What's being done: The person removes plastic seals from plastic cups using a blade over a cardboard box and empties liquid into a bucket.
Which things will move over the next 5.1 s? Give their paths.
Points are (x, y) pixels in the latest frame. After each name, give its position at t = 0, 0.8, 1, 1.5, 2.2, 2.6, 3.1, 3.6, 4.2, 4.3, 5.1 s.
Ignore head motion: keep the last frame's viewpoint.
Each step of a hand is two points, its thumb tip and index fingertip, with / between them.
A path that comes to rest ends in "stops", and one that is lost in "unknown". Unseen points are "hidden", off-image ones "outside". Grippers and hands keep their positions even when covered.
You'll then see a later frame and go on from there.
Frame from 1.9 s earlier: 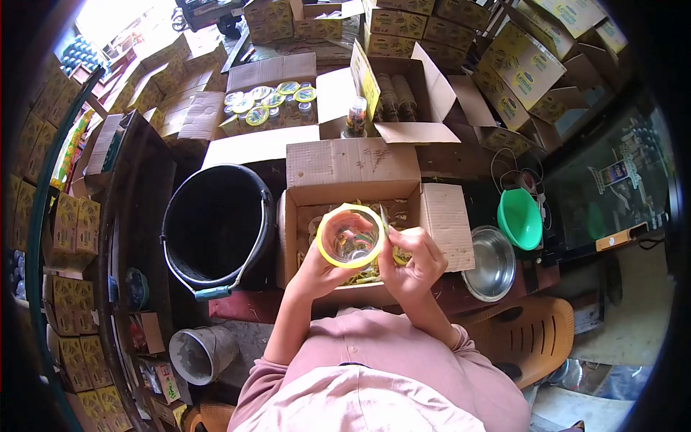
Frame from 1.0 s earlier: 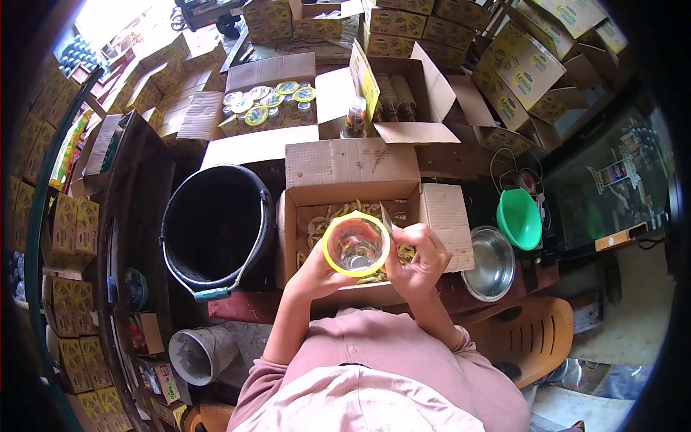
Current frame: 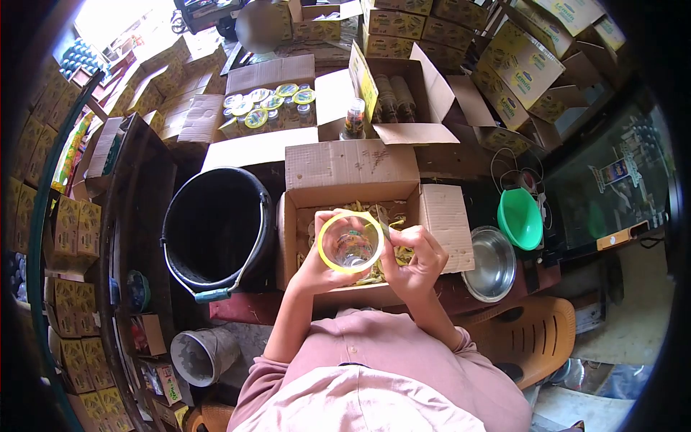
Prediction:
clear printed plastic cup with yellow rim: (350, 243) (347, 236) (347, 237) (344, 235) (343, 243) (346, 246) (347, 251) (343, 247) (342, 246) (344, 247) (331, 237)
left hand: (368, 274)/(350, 219) (368, 261)/(352, 216) (366, 263)/(350, 217) (363, 262)/(342, 212) (361, 273)/(349, 217) (358, 275)/(350, 222) (360, 282)/(356, 228) (363, 279)/(357, 223) (365, 276)/(351, 222) (365, 278)/(354, 224) (337, 240)/(332, 206)
right hand: (384, 240)/(390, 235) (382, 238)/(389, 235) (382, 237)/(387, 236) (379, 241)/(385, 237) (381, 240)/(386, 235) (380, 240)/(383, 237) (381, 242)/(384, 238) (384, 239)/(389, 235) (374, 244)/(378, 240) (376, 243)/(380, 239) (400, 241)/(405, 215)

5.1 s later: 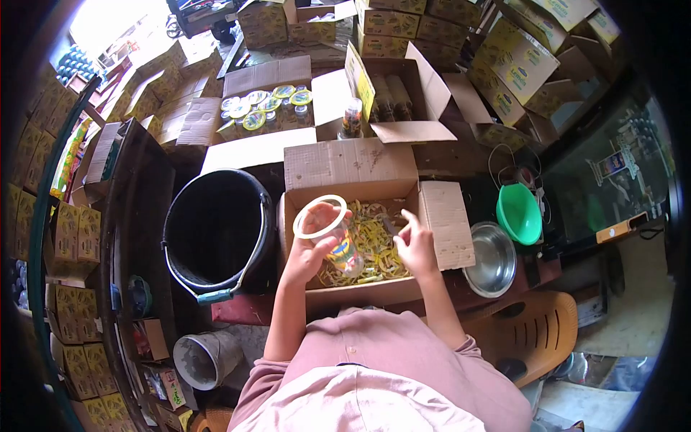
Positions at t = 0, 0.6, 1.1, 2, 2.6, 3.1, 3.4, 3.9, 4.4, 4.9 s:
clear printed plastic cup with yellow rim: (330, 235) (331, 262) (351, 272) (220, 232) (211, 243) (214, 212) (224, 196) (350, 99) (347, 110) (352, 110)
flat metal blade: (392, 229) (439, 261) stops
left hand: (337, 238)/(330, 204) (311, 241)/(330, 227) (333, 250)/(350, 227) (206, 240)/(210, 224) (201, 247)/(217, 225) (214, 250)/(257, 222) (210, 267)/(205, 249) (230, 253)/(214, 247) (328, 157)/(305, 140) (352, 134)/(341, 120)
right hand: (398, 238)/(403, 213) (437, 262)/(449, 254) (436, 264)/(451, 253) (299, 260)/(299, 224) (224, 243)/(226, 226) (213, 217)/(215, 197) (236, 189)/(236, 172) (342, 83)/(353, 78) (336, 108)/(345, 103) (353, 123)/(354, 102)

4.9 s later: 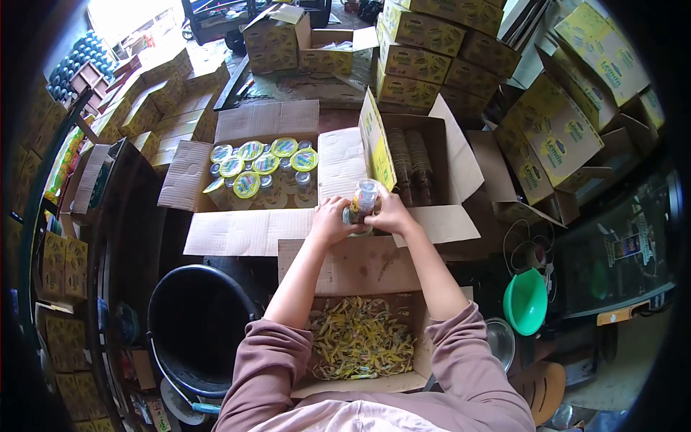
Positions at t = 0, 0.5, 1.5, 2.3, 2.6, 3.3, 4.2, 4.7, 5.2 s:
flat metal blade: (430, 382) (430, 382) (430, 382) (430, 382) (430, 382) (436, 384) (179, 385) (177, 381) (181, 378)
plastic cup with yellow lemon seal: hidden hidden (290, 188) (254, 176) (183, 300) (181, 356) (193, 367) stops
left hand: (362, 228)/(350, 205) (359, 234)/(353, 209) (311, 193)/(291, 176) (238, 173)/(232, 162) (171, 335)/(191, 303) (189, 362)/(170, 339) (215, 375)/(186, 355) stops
right hand: (365, 218)/(368, 186) (366, 228)/(369, 207) (401, 284)/(405, 284) (426, 315)/(427, 298) (463, 355)/(468, 344) (435, 385)/(444, 377) (209, 394)/(191, 384) (211, 392)/(193, 383) (206, 384)/(189, 376)

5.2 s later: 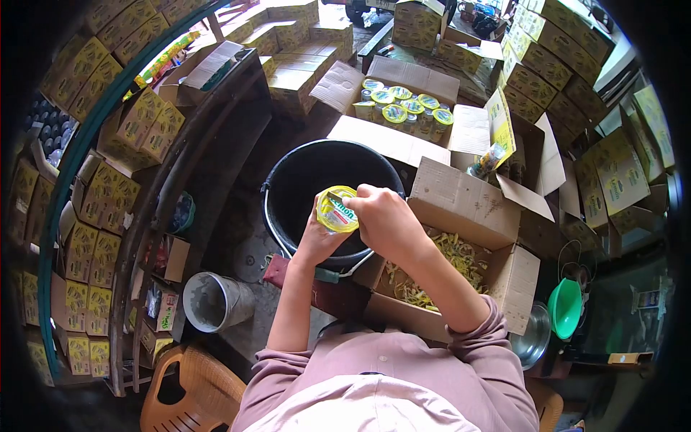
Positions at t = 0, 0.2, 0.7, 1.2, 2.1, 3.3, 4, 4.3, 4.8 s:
flat metal blade: (340, 200) (340, 202) (356, 217) (348, 202) (342, 204) (413, 200) (457, 264) stops
plastic cup with yellow lemon seal: (338, 211) (339, 209) (333, 206) (337, 213) (339, 217) (339, 202) (325, 214) stops
left hand: (358, 226)/(342, 195) (357, 225)/(339, 194) (353, 222)/(334, 195) (353, 229)/(346, 202) (356, 239)/(346, 200) (350, 214)/(336, 184) (331, 218)/(336, 208) (328, 218)/(335, 208) (331, 211)/(335, 205)
right hand: (364, 215)/(348, 202) (367, 218)/(351, 206) (389, 229)/(370, 221) (366, 208)/(349, 209) (367, 208)/(348, 208) (436, 207)/(427, 194) (464, 275)/(466, 259) stops

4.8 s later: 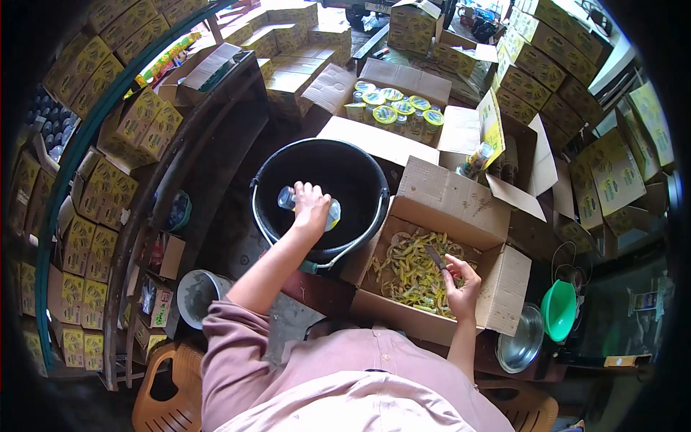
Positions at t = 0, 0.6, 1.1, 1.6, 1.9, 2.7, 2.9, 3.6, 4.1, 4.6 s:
flat metal blade: (436, 258) (442, 260) (437, 255) (430, 261) (432, 264) (433, 263) (432, 262) (436, 257) (428, 252) (423, 229)
plastic cup with yellow lemon seal: (310, 206) (309, 165) (304, 145) (310, 195) (315, 181) (305, 224) (310, 211) (317, 205) (315, 212) (335, 188)
left hand: (317, 208)/(321, 202) (314, 166)/(312, 165) (303, 160)/(303, 140) (326, 199)/(297, 199) (338, 175)/(317, 194) (318, 224)/(300, 215) (322, 215)/(302, 204) (327, 212)/(309, 195) (320, 222)/(313, 201) (355, 208)/(335, 181)
right hand: (447, 272)/(448, 256) (452, 275)/(453, 260) (443, 272)/(448, 256) (436, 279)/(439, 263) (438, 281)/(441, 266) (440, 280)/(443, 265) (440, 278)/(444, 262) (441, 275)/(447, 258) (435, 270)/(439, 251) (420, 247)/(425, 231)

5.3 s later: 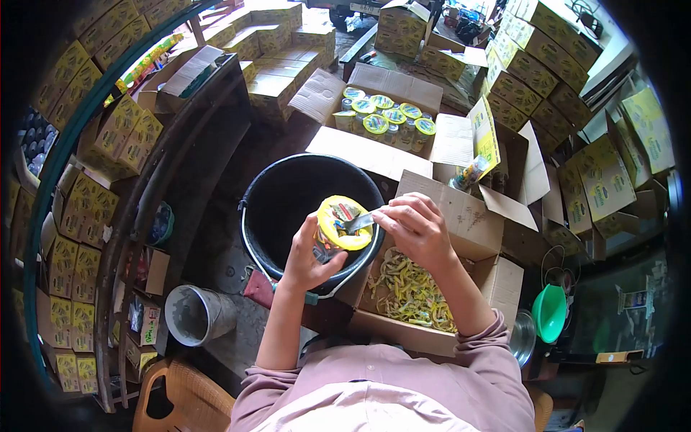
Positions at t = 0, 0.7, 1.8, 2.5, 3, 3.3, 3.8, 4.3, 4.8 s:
flat metal blade: (362, 221) (361, 226) (370, 214) (464, 269) (501, 306) (520, 307) (515, 301) (514, 314) (512, 321)
plastic cup with yellow lemon seal: (340, 228) (344, 231) (349, 247) (422, 316) (484, 314) (489, 308) (486, 310) (488, 308) (492, 322)
left hand: (348, 252)/(331, 217) (351, 249)/(334, 219) (352, 275)/(352, 233) (392, 333)/(437, 327) (480, 336)/(482, 297) (483, 326)/(487, 296) (481, 334)/(487, 297) (482, 328)/(490, 293) (484, 343)/(496, 304)
right hand: (387, 226)/(379, 215) (386, 234)/(378, 218) (372, 230)/(368, 204) (453, 295)/(455, 285) (505, 315)/(511, 304) (514, 312)/(529, 302) (514, 305)/(528, 297) (522, 320)/(533, 312) (519, 317)/(529, 314)

